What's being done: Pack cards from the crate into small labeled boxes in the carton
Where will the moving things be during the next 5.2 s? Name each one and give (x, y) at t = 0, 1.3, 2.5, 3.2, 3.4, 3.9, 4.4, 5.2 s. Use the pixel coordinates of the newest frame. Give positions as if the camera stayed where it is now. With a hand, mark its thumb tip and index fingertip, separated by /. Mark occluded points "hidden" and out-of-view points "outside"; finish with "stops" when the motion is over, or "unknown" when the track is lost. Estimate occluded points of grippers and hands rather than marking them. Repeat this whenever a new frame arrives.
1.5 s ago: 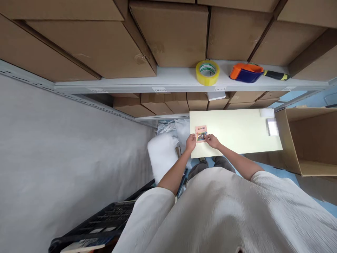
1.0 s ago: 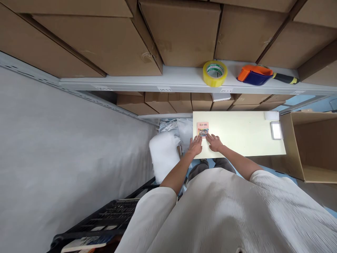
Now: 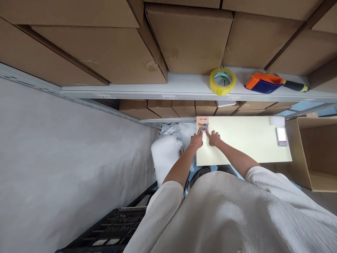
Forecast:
black and yellow utility knife: (295, 86) (294, 87) (274, 136) (272, 137) (273, 141) stops
orange and blue tape dispenser: (264, 83) (264, 83) (264, 83) (264, 83) (264, 83) (262, 83) (265, 85) (263, 138)
left hand: (201, 141)/(203, 131) (242, 139)/(243, 135) (256, 145)/(255, 144) (251, 149)/(250, 146) (249, 146)/(249, 143) (238, 143)/(239, 140) (235, 143)/(236, 141) (246, 150)/(246, 148)
right hand: (209, 144)/(207, 130) (295, 94)/(293, 89) (272, 140)/(271, 138) (268, 138)/(267, 135) (275, 124)/(271, 121) (269, 92)/(268, 79) (270, 96)/(266, 90) (263, 144)/(260, 142)

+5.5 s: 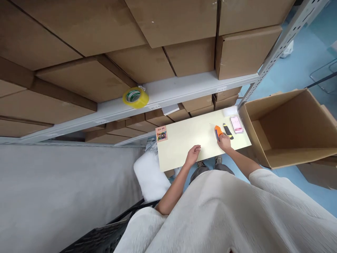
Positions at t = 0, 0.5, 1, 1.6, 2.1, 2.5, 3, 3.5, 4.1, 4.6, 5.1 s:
thin white foam wrapping sheet: hidden hidden hidden hidden hidden hidden (148, 165) (147, 166) (131, 165) (139, 155) (176, 141)
left hand: (199, 149)/(201, 147) (200, 148)/(201, 146) (177, 162)/(177, 159) (154, 193)/(151, 188) (144, 190)/(143, 187) (147, 181)/(146, 179) (154, 171)/(152, 170) (155, 171)/(155, 170) (141, 175)/(139, 170) (148, 172)/(143, 163) (182, 153)/(179, 143)
right hand: (219, 140)/(219, 139) (217, 137)/(218, 134) (192, 143)/(191, 141) (158, 170)/(159, 169) (145, 169)/(145, 169) (147, 160)/(148, 161) (152, 157)/(152, 157) (142, 163)/(144, 160) (119, 171)/(122, 163) (144, 158)/(142, 145) (187, 145)/(187, 133)

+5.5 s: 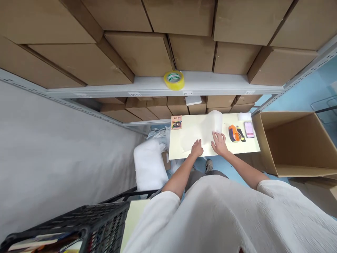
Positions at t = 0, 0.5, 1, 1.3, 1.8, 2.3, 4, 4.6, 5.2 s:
pink illustrated card pack: (176, 123) (176, 123) (176, 123) (176, 123) (176, 123) (176, 123) (176, 123) (196, 119) (210, 134)
thin white foam wrapping sheet: (204, 131) (207, 134) (205, 134) (203, 135) (192, 140) (190, 141) (192, 143) (194, 142) (197, 140)
left hand: (200, 148)/(201, 139) (192, 153)/(193, 144) (185, 153)/(186, 147) (189, 152)/(190, 145) (179, 152)/(183, 146) (181, 153)/(184, 145) (178, 150)/(181, 143) (178, 150)/(180, 142) (203, 147)/(204, 140)
right hand: (212, 141)/(212, 131) (213, 144)/(211, 141) (204, 151)/(203, 144) (199, 150)/(198, 144) (186, 156)/(183, 149) (199, 149)/(197, 145) (179, 126)/(182, 127) (201, 124)/(204, 126) (215, 139)/(216, 140)

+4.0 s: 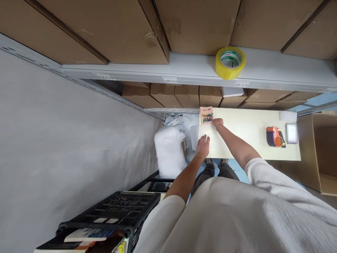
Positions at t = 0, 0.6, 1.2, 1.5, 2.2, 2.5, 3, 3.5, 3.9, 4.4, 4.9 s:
pink illustrated card pack: (206, 115) (238, 116) (246, 134) (246, 134) (242, 134) (242, 133) (243, 133) (242, 133) (241, 133) (240, 133) (230, 137)
thin white foam wrapping sheet: (221, 139) (224, 138) (229, 137) (229, 138) (229, 138) (229, 138) (230, 137) (228, 136) (227, 136) (228, 135) (222, 136)
left hand: (206, 146)/(209, 137) (206, 145)/(208, 136) (234, 146)/(235, 137) (241, 147)/(244, 138) (241, 146)/(246, 139) (241, 147)/(246, 139) (239, 144)/(243, 136) (236, 141)/(241, 132) (236, 143)/(240, 135) (243, 140)/(238, 136) (224, 137)/(224, 134)
right hand: (208, 118)/(211, 119) (241, 123)/(242, 125) (249, 139)/(250, 140) (253, 140)/(253, 136) (252, 139)/(253, 136) (251, 139)/(253, 136) (249, 137)/(249, 137) (239, 143)/(237, 140) (246, 140)/(245, 134) (243, 131)/(242, 135) (235, 138)/(234, 137)

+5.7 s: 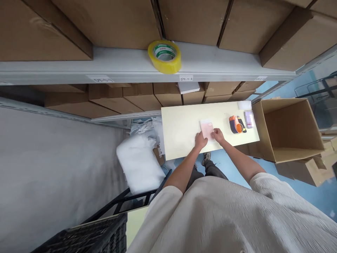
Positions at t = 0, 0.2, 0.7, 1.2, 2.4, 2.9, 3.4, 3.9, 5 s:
black and yellow utility knife: (242, 125) (242, 125) (242, 125) (239, 125) (214, 132) (203, 133) (202, 127) (201, 125) (203, 141)
left hand: (206, 139)/(204, 133) (206, 139)/(205, 131) (205, 142)/(204, 132) (215, 140)/(215, 132) (196, 142)/(198, 136) (191, 140)/(194, 135) (194, 133)/(198, 127) (196, 133)/(199, 123) (197, 134)/(199, 123)
right hand: (213, 133)/(214, 130) (215, 133)/(214, 131) (242, 125)/(240, 123) (237, 123)/(239, 123) (210, 133)/(212, 130) (202, 132)/(204, 135) (203, 130)/(203, 131) (202, 130)/(203, 130) (203, 146)/(204, 145)

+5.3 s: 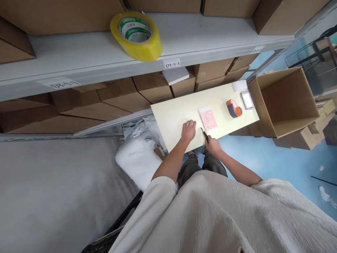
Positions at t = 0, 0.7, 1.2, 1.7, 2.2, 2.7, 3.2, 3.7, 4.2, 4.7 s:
black and yellow utility knife: (205, 136) (209, 144) (221, 126) (236, 84) (228, 33) (233, 33) stops
thin white foam wrapping sheet: (199, 124) (203, 123) (207, 120) stops
left hand: (195, 129)/(197, 122) (196, 134)/(195, 124) (195, 134)/(195, 123) (193, 134)/(194, 123) (191, 133)/(194, 122) (193, 133)/(194, 122) (194, 120)/(191, 111) (195, 120)/(188, 113) (193, 122)/(184, 116) (191, 114)/(191, 111)
right hand: (206, 141)/(207, 140) (211, 149)/(212, 146) (220, 128)/(222, 134) (244, 84)/(233, 83) (233, 38)/(228, 30) (213, 95)/(207, 95) (201, 118)/(197, 110) (200, 118)/(198, 110) (200, 118)/(199, 110) (197, 113)/(196, 110)

